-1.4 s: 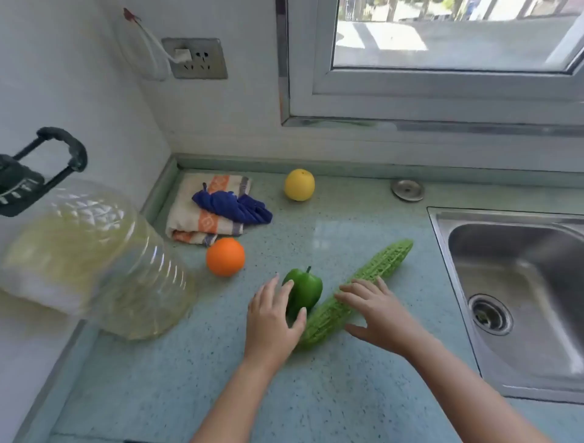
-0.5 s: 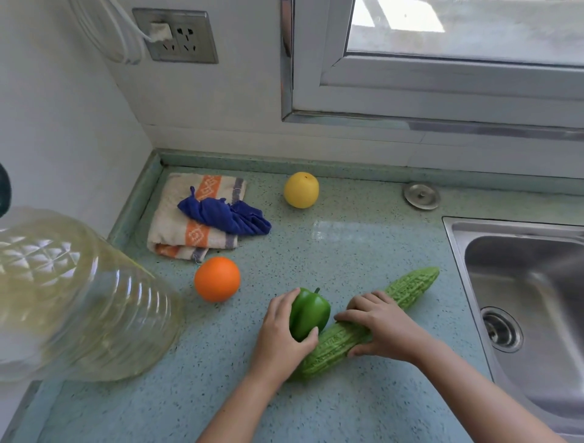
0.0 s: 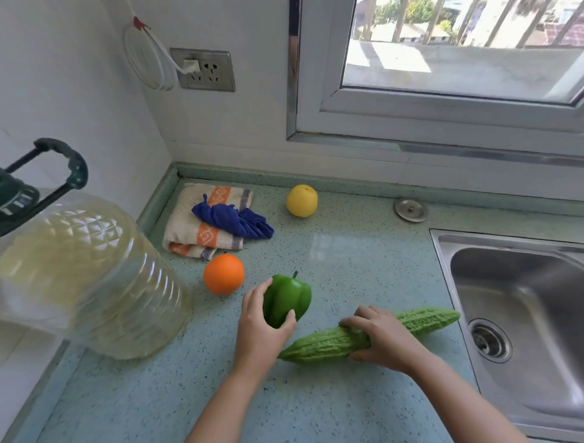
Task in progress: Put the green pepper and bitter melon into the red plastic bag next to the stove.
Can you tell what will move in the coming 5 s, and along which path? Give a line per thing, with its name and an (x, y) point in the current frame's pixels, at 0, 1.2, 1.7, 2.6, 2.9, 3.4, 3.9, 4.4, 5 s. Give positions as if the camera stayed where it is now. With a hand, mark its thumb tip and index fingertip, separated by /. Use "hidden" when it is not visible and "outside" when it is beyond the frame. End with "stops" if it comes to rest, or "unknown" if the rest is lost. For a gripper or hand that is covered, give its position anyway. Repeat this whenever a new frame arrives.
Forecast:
green bell pepper: (287, 300) outside hidden hidden hidden hidden hidden hidden hidden
long green bitter melon: (370, 335) outside hidden hidden hidden hidden hidden hidden hidden
right hand: (346, 352)/(336, 316) outside unknown

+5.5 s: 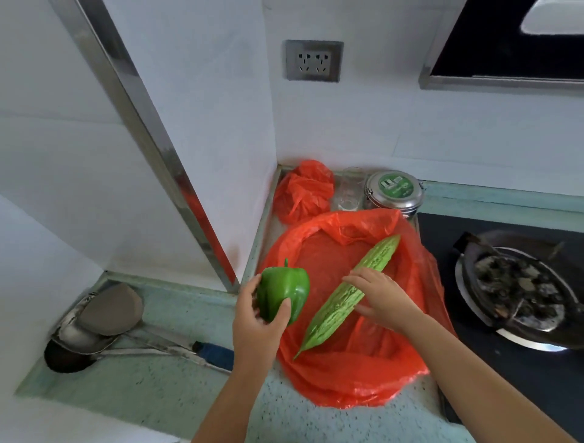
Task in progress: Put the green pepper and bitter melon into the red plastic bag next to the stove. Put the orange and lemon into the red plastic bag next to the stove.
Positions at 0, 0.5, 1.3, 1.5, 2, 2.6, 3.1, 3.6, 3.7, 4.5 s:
green bell pepper: (283, 292) (326, 268) (327, 258) (329, 256) (328, 251) (328, 251) hidden hidden hidden hidden
left hand: (288, 301)/(266, 273) (336, 273)/(319, 246) (334, 262)/(324, 234) (336, 258)/(332, 230) (416, 340)/(420, 312) outside unknown
right hand: (353, 302)/(341, 272) (380, 286)/(388, 259) (379, 282)/(388, 259) (386, 285)/(396, 263) (450, 365)/(466, 345) outside unknown

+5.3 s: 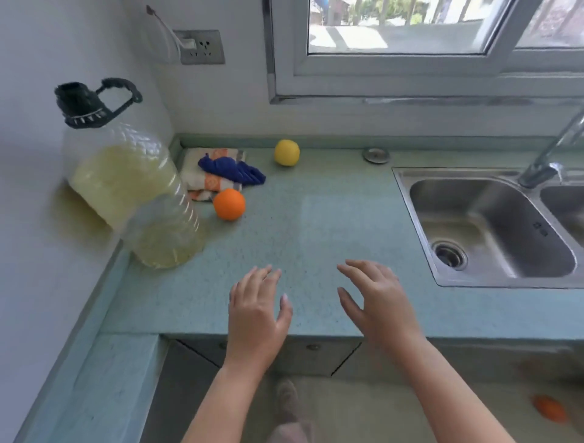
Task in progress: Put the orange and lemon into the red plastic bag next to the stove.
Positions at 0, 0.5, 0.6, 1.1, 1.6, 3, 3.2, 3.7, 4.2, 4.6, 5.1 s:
small orange: (229, 205) (229, 205) (229, 205) (232, 202) (227, 196) (240, 209) (243, 218) (225, 288) outside outside hidden
round yellow fruit (lemon): (287, 153) (287, 153) (287, 153) (287, 153) (287, 153) (288, 190) (290, 199) (258, 244) (181, 399) outside hidden
left hand: (284, 294)/(278, 273) (244, 211)/(237, 199) (244, 215)/(234, 197) (248, 211)/(234, 195) (237, 190)/(226, 188) (252, 207)/(230, 195) (258, 217)/(232, 199) (252, 275)/(206, 272) outside unknown
right hand: (342, 286)/(341, 270) (295, 211)/(295, 197) (293, 198)/(292, 183) (285, 169)/(287, 156) (280, 158)/(282, 142) (278, 199)/(279, 177) (280, 208)/(280, 185) (252, 263)/(245, 227) (188, 430)/(141, 396) outside unknown

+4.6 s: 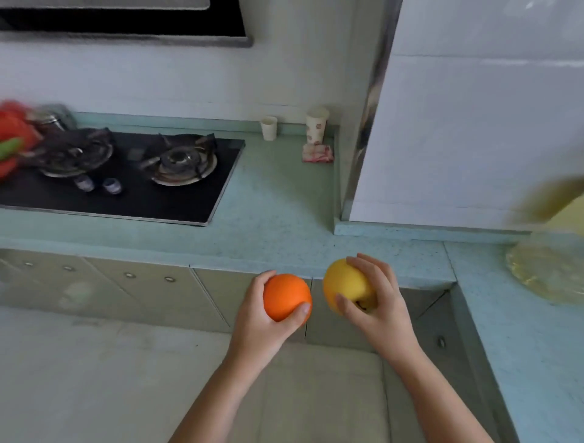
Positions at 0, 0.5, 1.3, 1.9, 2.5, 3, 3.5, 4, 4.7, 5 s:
small orange: (287, 298) outside outside outside outside outside outside outside stops
round yellow fruit (lemon): (349, 286) (55, 302) outside outside outside outside outside (2, 153) outside outside
left hand: (313, 307)/(281, 270) (10, 345)/outside outside outside outside outside outside outside outside outside
right hand: (338, 300)/(344, 261) (26, 326)/(14, 286) outside outside outside outside outside outside outside outside

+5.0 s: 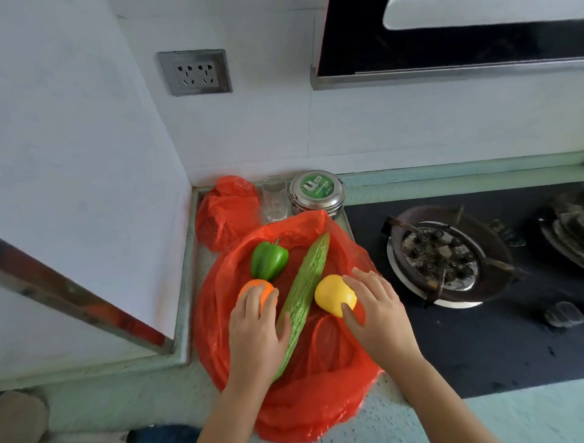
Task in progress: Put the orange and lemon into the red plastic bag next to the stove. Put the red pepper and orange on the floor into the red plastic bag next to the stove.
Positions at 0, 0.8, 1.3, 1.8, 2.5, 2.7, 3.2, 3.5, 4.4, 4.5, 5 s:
left hand: (283, 311)/(273, 295) (402, 386)/(403, 359) outside unknown
right hand: (342, 307)/(344, 279) outside/(479, 414) outside unknown

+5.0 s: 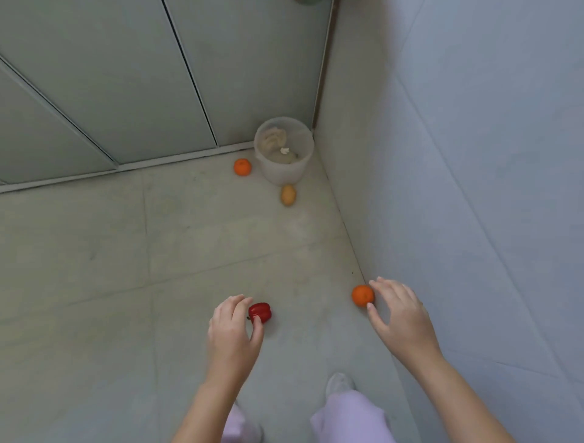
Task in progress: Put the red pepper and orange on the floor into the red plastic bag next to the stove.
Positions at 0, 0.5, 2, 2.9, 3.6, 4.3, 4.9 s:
red bell pepper: (260, 312) (260, 313) (256, 317) (180, 286) outside hidden hidden
large orange: (363, 295) (360, 295) (353, 292) (264, 237) outside hidden hidden
left hand: (255, 317)/(251, 305) (262, 314)/(257, 302) (269, 314)/(250, 306) (176, 275)/(128, 261) unknown
right hand: (371, 302)/(372, 286) (349, 294)/(352, 282) (341, 298)/(344, 285) (221, 232)/(235, 194) unknown

